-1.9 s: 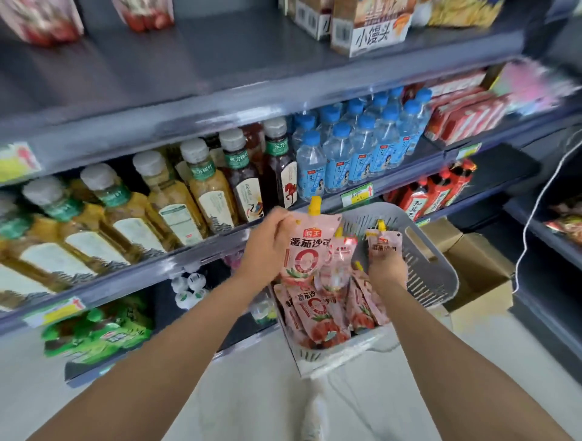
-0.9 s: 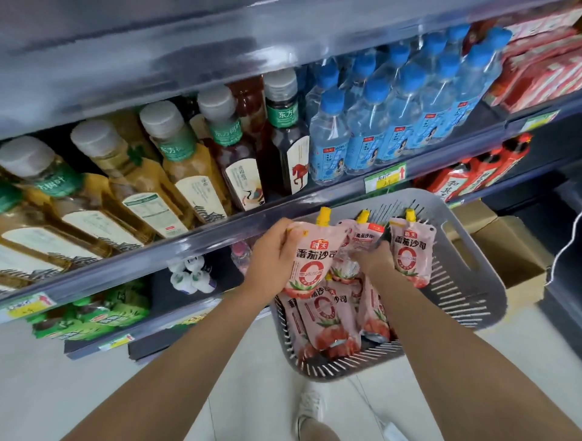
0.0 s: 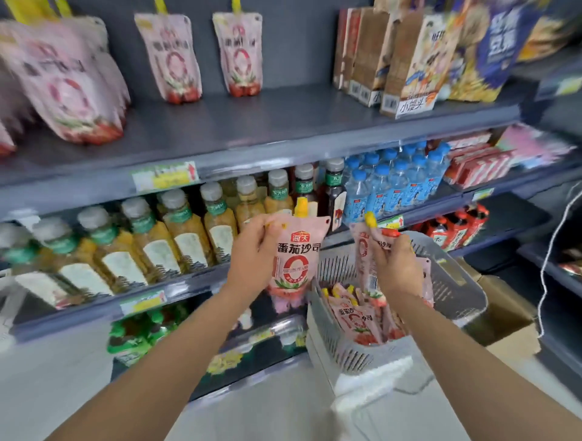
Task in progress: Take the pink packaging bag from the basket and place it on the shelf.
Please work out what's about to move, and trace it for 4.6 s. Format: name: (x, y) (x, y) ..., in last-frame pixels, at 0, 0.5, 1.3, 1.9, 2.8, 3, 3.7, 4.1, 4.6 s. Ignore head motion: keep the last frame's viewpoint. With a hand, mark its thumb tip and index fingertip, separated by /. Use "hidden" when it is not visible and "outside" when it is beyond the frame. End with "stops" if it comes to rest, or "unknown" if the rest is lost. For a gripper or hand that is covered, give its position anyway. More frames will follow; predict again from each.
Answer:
pink ketchup pouch: (296, 257) outside outside outside stops
pink ketchup pouch: (371, 262) (249, 163) (130, 86) (137, 113) (64, 106) (64, 107) (55, 107) stops
left hand: (278, 219)/(284, 223) outside outside outside (64, 143)/outside (61, 145)/outside (282, 279)/(281, 203) (382, 295)/(377, 244) (364, 312)/(356, 273)
right hand: (374, 239)/(390, 250) (228, 99)/(263, 115) (79, 15)/(118, 40) (100, 52)/(132, 50) (27, 62)/(72, 55) (24, 67)/(80, 65) (336, 231)/(370, 205) (407, 275)/(431, 263) (384, 294)/(397, 308)

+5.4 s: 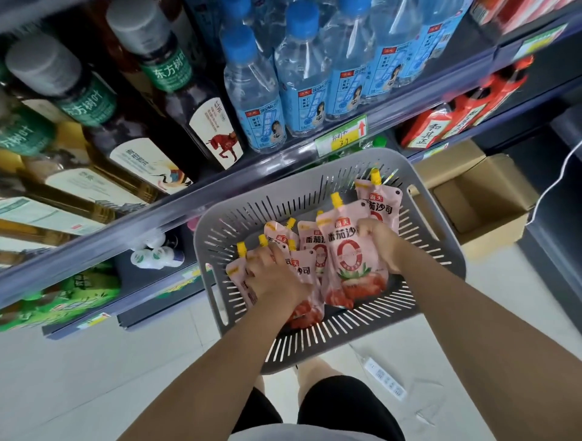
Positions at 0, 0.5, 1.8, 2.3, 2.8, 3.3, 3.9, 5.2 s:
pink ketchup pouch: (284, 286) (287, 282) (307, 250) outside hidden hidden hidden hidden
pink ketchup pouch: (352, 253) (327, 256) (381, 230) (297, 236) hidden hidden hidden outside
left hand: (315, 283)/(270, 239) (313, 295)/(280, 241) (330, 273)/(305, 203) (92, 355)/outside unknown
right hand: (352, 233)/(345, 234) (323, 252)/(333, 221) (351, 238)/(399, 199) (258, 262)/(347, 151) unknown

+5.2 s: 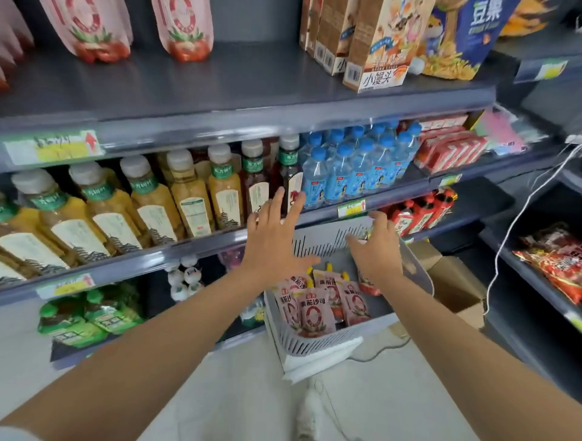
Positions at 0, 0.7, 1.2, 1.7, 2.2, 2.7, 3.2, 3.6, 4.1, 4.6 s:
pink ketchup pouch: (316, 311) (316, 311) (316, 311) (323, 305) (338, 299) (322, 255) (183, 185) outside (74, 1) outside
pink ketchup pouch: (353, 301) (353, 301) (347, 303) (355, 284) (365, 277) (372, 256) (328, 209) (214, 26) (205, 8) (187, 4)
left hand: (324, 255)/(301, 190) (329, 298)/(311, 259) (327, 309)/(306, 282) (346, 323)/(308, 288) (354, 313)/(328, 279) (339, 268)/(313, 232) (229, 220)/(144, 120) (108, 7)/outside (123, 23)/outside (126, 16)/outside
right hand: (349, 232)/(370, 214) (342, 303)/(361, 285) (324, 292)/(350, 294) (339, 273)/(354, 275) (351, 259)/(344, 274) (362, 243)/(357, 248) (290, 207)/(361, 179) (152, 21)/outside (164, 5)/outside outside

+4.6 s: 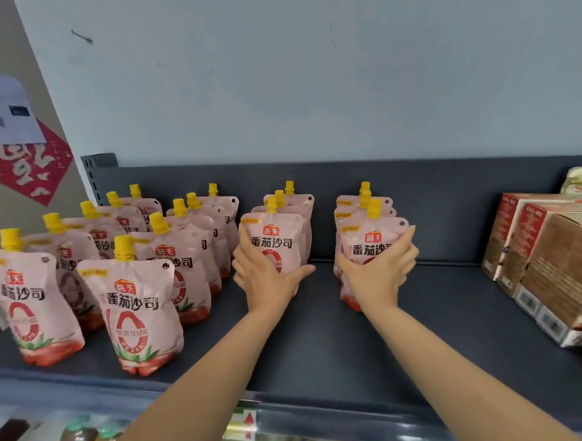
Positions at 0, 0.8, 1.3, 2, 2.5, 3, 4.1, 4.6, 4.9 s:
pink ketchup pouch: (275, 253) (276, 233) stops
pink ketchup pouch: outside outside outside outside outside outside outside (290, 262) (274, 263)
pink ketchup pouch: outside outside outside outside outside outside outside (480, 379) (409, 306)
left hand: (314, 263)/(240, 226) (322, 322)/(259, 253) outside outside outside outside outside (318, 365)/(233, 255) (303, 306)/(246, 237)
right hand: (337, 250)/(410, 222) (361, 332)/(425, 272) outside outside outside outside outside (405, 391)/(529, 312) (371, 316)/(434, 253)

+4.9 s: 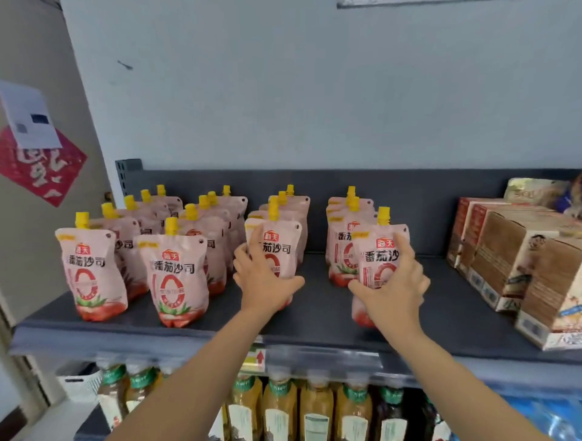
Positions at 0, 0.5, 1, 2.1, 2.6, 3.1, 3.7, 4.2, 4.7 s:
pink ketchup pouch: (274, 257) (268, 257) (278, 229) stops
pink ketchup pouch: (378, 273) (351, 254) stops
left hand: (301, 277)/(258, 224) (300, 267)/(253, 226) (301, 295)/(249, 236) outside outside outside outside outside outside
right hand: (351, 281)/(397, 235) (318, 260)/(377, 229) (333, 284)/(396, 235) outside outside outside outside outside outside

